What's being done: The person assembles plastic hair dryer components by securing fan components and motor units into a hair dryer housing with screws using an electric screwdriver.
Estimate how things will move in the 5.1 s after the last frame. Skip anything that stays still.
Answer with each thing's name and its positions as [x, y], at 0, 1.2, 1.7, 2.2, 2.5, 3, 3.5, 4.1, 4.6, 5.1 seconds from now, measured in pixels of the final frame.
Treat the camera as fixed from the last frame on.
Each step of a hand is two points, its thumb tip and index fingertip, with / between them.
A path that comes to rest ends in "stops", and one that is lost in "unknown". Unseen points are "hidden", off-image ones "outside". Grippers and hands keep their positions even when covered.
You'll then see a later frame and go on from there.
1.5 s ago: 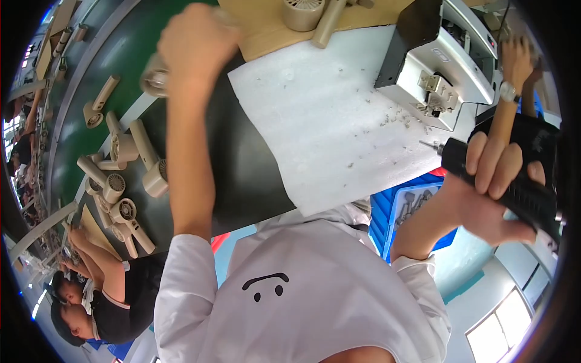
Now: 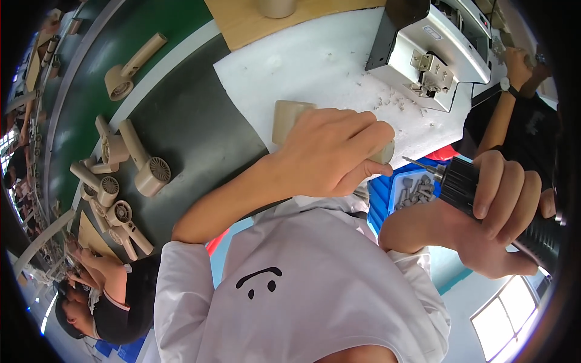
black electric screwdriver: [497, 207] [491, 85] [487, 181] [475, 171] [507, 152] [500, 94] [495, 85] [490, 181] [484, 167] [482, 154]
beige hair dryer housing: [318, 130] [317, 130] [315, 131] [312, 129] [128, 55] [134, 52] stops
beige hair dryer housing: [277, 6] [277, 6] [277, 6] [277, 6] [277, 6] outside [345, 28] [323, 121] [326, 120] [329, 119]
left hand: [374, 172]/[380, 138] [383, 167]/[377, 142] [383, 164]/[377, 138] [377, 158]/[376, 132] outside/[178, 1] outside [372, 46]/[355, 37] [387, 153]/[375, 129] unknown
right hand: [535, 265]/[541, 214] [539, 145]/[486, 51] [528, 236]/[532, 175] [526, 230]/[522, 170] [538, 215]/[538, 137] [535, 166]/[507, 55] [538, 132]/[483, 44] [533, 248]/[534, 185] [532, 228]/[529, 163] [537, 212]/[524, 141]

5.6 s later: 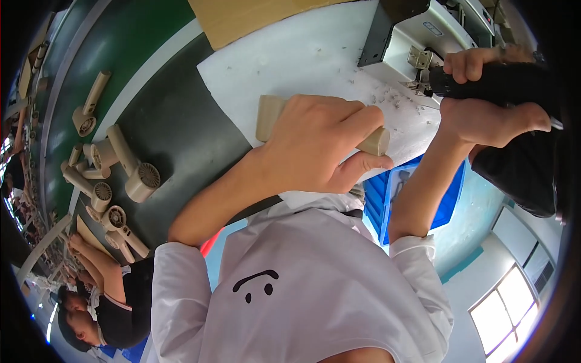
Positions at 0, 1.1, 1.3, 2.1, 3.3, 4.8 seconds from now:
black electric screwdriver: [492, 84] [476, 160] [504, 160] [516, 165] [494, 222] [496, 204]
beige hair dryer housing: [310, 127] [297, 117] [246, 77] [93, 53] stops
beige hair dryer housing: hidden hidden hidden outside [312, 134] [307, 133]
left hand: [386, 164]/[364, 137] [378, 145]/[360, 118] [324, 68]/[303, 53] outside [378, 163]/[371, 137] [371, 156]/[361, 134]
right hand: [541, 150]/[496, 62] [535, 216]/[530, 152] [534, 217]/[525, 141] [536, 226]/[534, 140] [527, 302]/[543, 237] [531, 267]/[544, 209]

